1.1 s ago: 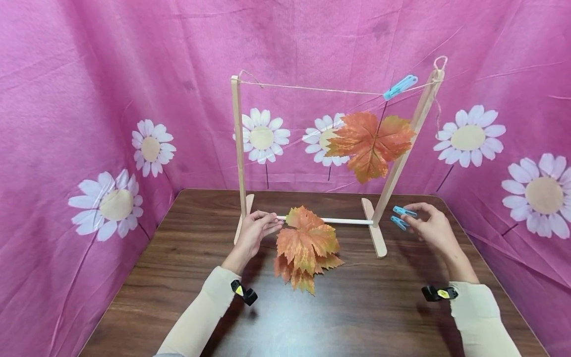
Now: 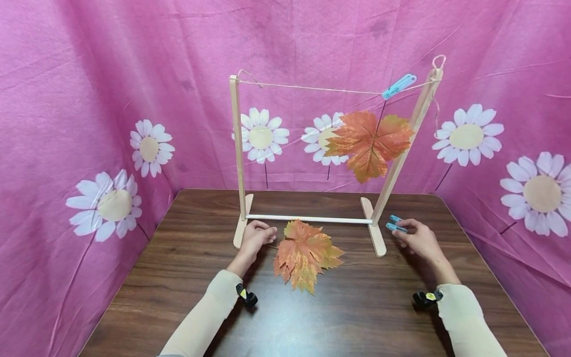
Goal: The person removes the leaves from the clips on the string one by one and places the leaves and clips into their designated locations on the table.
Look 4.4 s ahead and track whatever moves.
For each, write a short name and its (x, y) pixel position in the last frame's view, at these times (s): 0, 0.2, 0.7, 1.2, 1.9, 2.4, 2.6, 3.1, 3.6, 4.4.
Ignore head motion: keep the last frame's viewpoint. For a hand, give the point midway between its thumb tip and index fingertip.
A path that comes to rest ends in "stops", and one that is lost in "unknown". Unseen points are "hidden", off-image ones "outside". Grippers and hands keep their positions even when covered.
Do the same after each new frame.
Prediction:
left hand: (277, 230) (276, 233) (276, 236) (272, 229) (273, 212) (280, 200) (284, 194) (296, 178) (314, 163) (345, 138)
right hand: (404, 230) (403, 234) (402, 236) (403, 233) (399, 217) (395, 203) (395, 195) (395, 171) (396, 142) (414, 91)

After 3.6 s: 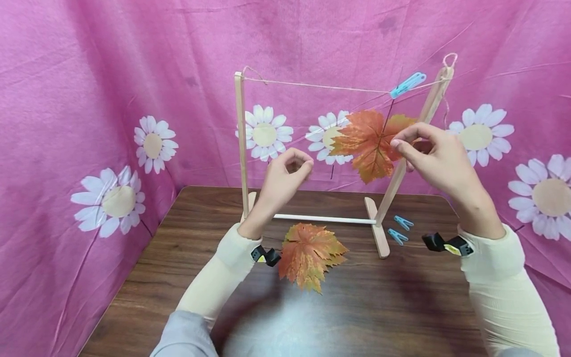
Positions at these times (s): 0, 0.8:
left hand: (319, 163) (351, 138)
right hand: (403, 143) (424, 90)

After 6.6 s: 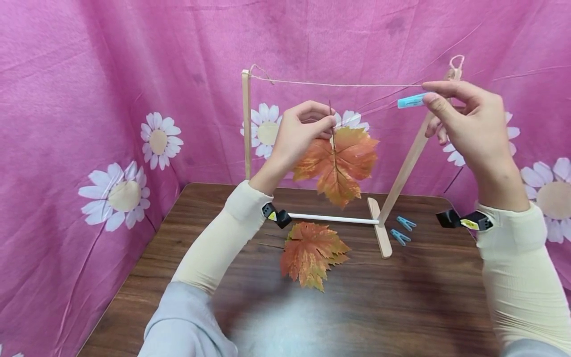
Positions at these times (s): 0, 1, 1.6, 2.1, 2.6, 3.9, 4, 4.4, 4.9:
red-orange leaf: (337, 164) (314, 177) (308, 189) (301, 200) (298, 212) (308, 245) (309, 247) (312, 251) (312, 257)
light blue clothespin: (413, 101) (413, 134) (414, 153) (410, 166) (410, 178) (418, 213) (420, 215) (425, 222) (425, 230)
left hand: (341, 115) (302, 138) (294, 155) (286, 167) (282, 182) (284, 222) (284, 225) (283, 234) (282, 247)
right hand: (434, 91) (426, 135) (426, 153) (423, 168) (422, 181) (430, 216) (432, 217) (436, 223) (438, 232)

